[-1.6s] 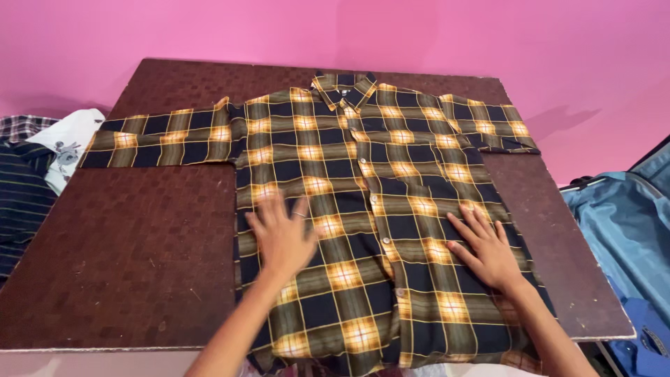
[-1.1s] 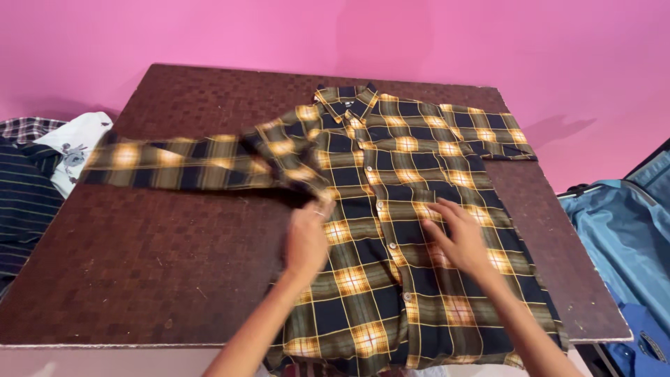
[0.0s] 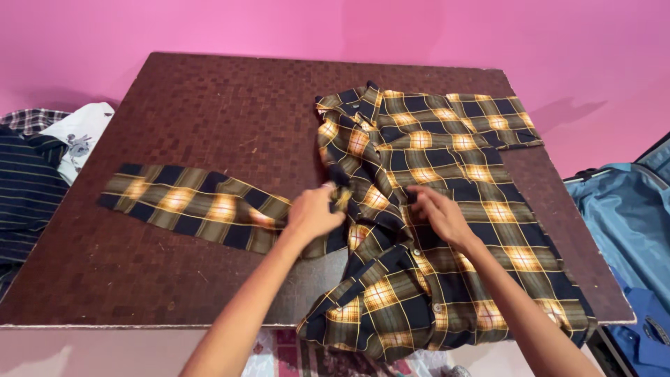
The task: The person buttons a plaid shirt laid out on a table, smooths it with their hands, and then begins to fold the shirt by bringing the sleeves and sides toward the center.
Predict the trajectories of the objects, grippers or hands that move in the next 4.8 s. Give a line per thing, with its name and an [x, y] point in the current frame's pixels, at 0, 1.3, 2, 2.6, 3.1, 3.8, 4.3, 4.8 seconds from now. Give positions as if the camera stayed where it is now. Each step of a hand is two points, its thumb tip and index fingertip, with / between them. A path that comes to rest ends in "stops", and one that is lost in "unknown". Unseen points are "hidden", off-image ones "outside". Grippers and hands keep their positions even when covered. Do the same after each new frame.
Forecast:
navy and yellow plaid shirt: [403, 215] [426, 217] [428, 197] [429, 182] [414, 207] [359, 211] [352, 201] [350, 194]
left hand: [341, 215]/[335, 185] [426, 197]/[426, 169] [299, 64]/[301, 53] [135, 2]/outside outside [122, 114]/[123, 84] [218, 94]/[196, 49] [316, 208]/[283, 195]
right hand: [421, 198]/[410, 188] [479, 162]/[453, 119] [588, 112]/[588, 77] outside outside [599, 114]/[595, 109] [515, 78]/[530, 53] [415, 210]/[412, 187]

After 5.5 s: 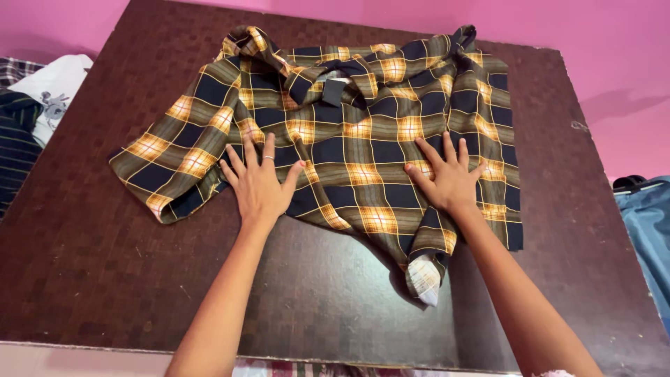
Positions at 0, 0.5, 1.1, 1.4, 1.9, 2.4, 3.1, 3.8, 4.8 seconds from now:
navy and yellow plaid shirt: [351, 152] [353, 136] [355, 126] [371, 123] [372, 115] [375, 120] [373, 215] [388, 237] [363, 176]
left hand: [302, 163]/[268, 133] [242, 149]/[206, 134] [349, 226]/[344, 215] [354, 185]/[327, 150] [298, 133]/[259, 124] [290, 111]/[276, 79] [308, 190]/[295, 152] [357, 265]/[347, 210] [331, 81]/[316, 47]
right hand: [407, 168]/[420, 139] [479, 204]/[470, 181] [509, 135]/[501, 132] [515, 161]/[497, 159] [499, 182]/[495, 167] [519, 171]/[527, 146] [507, 196]/[505, 171] [491, 242]/[497, 206] [401, 72]/[417, 43]

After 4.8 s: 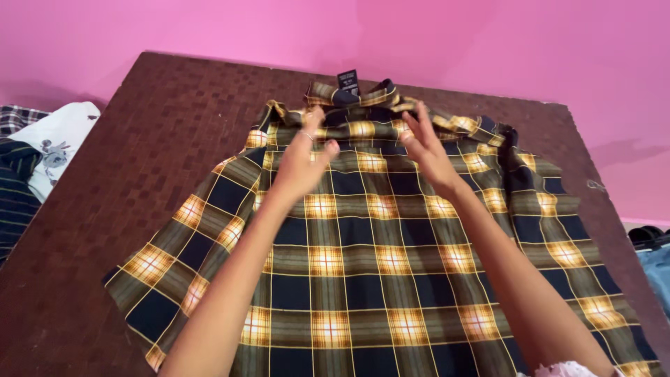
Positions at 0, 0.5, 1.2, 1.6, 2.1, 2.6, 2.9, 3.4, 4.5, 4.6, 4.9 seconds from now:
navy and yellow plaid shirt: [372, 241] [355, 225] [357, 231] [362, 234] [371, 279] [373, 291] [365, 266] [364, 263] [379, 288] [389, 295] [440, 314]
left hand: [336, 146]/[319, 111] [235, 167]/[233, 142] [353, 186]/[332, 149] [355, 191]/[335, 152] [356, 240]/[335, 194] [367, 220]/[350, 194] [354, 191]/[337, 168] [310, 174]/[286, 146] [196, 180]/[199, 171] [238, 160]/[230, 135] [431, 206]/[417, 155]
right hand: [407, 134]/[421, 104] [384, 166]/[391, 135] [465, 127]/[485, 108] [431, 174]/[443, 146] [437, 233]/[451, 199] [406, 217]/[415, 192] [377, 190]/[382, 165] [429, 166]/[445, 139] [411, 253]/[413, 213] [403, 264]/[401, 215] [424, 206]/[424, 183]

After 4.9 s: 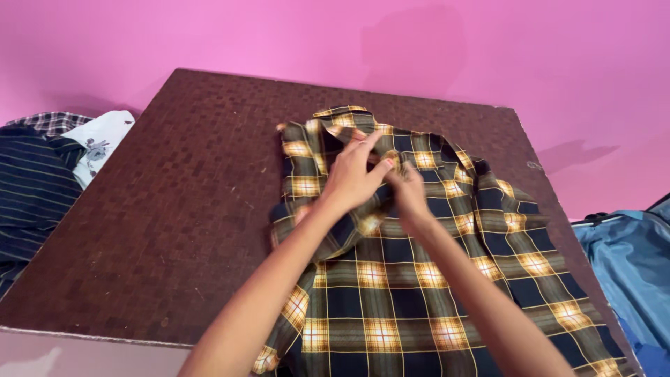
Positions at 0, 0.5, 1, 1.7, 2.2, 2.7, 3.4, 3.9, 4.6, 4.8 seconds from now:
navy and yellow plaid shirt: [398, 251] [399, 255] [404, 244] [391, 212] [386, 198] [369, 186] [376, 188] [379, 210] [386, 225] [392, 227]
left hand: [386, 165]/[377, 131] [370, 252]/[352, 207] [372, 237]/[352, 213] [349, 187]/[332, 160] [350, 186]/[341, 161] [333, 164]/[323, 139] [321, 144]/[315, 136] [321, 199]/[309, 180] [291, 273]/[278, 245] [326, 275]/[328, 233]
right hand: [383, 168]/[387, 157] [468, 157]/[462, 153] [492, 193]/[498, 164] [400, 133]/[390, 130] [318, 124]/[324, 120] [324, 139]/[329, 118] [365, 148]/[373, 130] [372, 183]/[374, 161] [339, 278]/[325, 255] [327, 305]/[312, 285]

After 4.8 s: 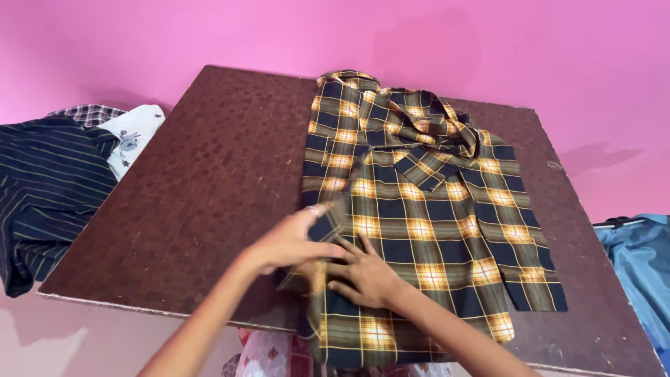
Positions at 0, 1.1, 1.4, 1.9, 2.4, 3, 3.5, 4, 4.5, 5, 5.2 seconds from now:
navy and yellow plaid shirt: [403, 215] [405, 207] [401, 207] [405, 210] [411, 217] [411, 209] [406, 208] [406, 202] [408, 180] [400, 174] [398, 174]
left hand: [338, 255]/[341, 217] [361, 245]/[342, 202] [358, 270]/[343, 235] [332, 337]/[338, 318] [320, 355]/[324, 347] [389, 269]/[369, 227] [391, 271]/[375, 228] [385, 245]/[373, 211] [366, 208]/[355, 191] [356, 249]/[345, 235] [349, 244]/[344, 231]
right hand: [337, 288]/[323, 269] [383, 295]/[361, 270] [377, 306]/[366, 295] [383, 309]/[375, 290] [390, 350]/[377, 340] [353, 215]/[350, 193] [354, 196]/[358, 171] [368, 218]/[367, 197] [366, 281]/[355, 259] [396, 224]/[398, 216] [449, 222]/[469, 216]

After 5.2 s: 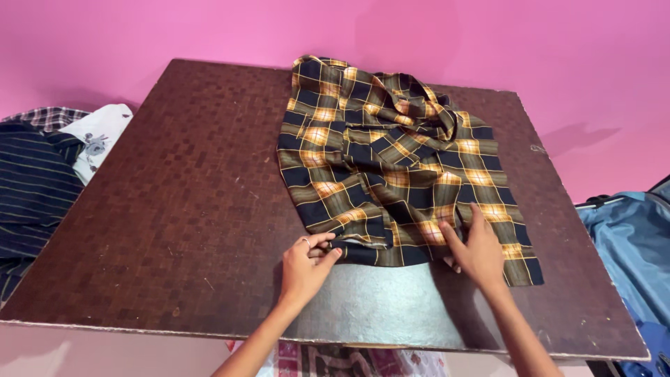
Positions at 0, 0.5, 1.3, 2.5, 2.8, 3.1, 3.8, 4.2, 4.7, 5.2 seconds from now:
navy and yellow plaid shirt: [387, 173] [391, 180] [390, 194] [391, 202] [391, 206] [394, 208] [398, 212] [398, 213] [395, 206] [397, 203]
left hand: [338, 250]/[332, 236] [304, 253]/[299, 249] [313, 298]/[308, 287] [358, 265]/[349, 219] [361, 285]/[356, 236] [368, 249]/[352, 214] [369, 232]/[357, 198] [368, 234]/[352, 201] [346, 228]/[341, 195] [318, 189]/[316, 176]
right hand: [442, 221]/[464, 213] [488, 221]/[478, 225] [362, 296]/[360, 268] [369, 248]/[368, 229] [401, 243]/[408, 207] [409, 247]/[416, 216] [427, 164]/[427, 161] [412, 169]/[410, 146] [379, 249]/[346, 210] [359, 285]/[333, 252]

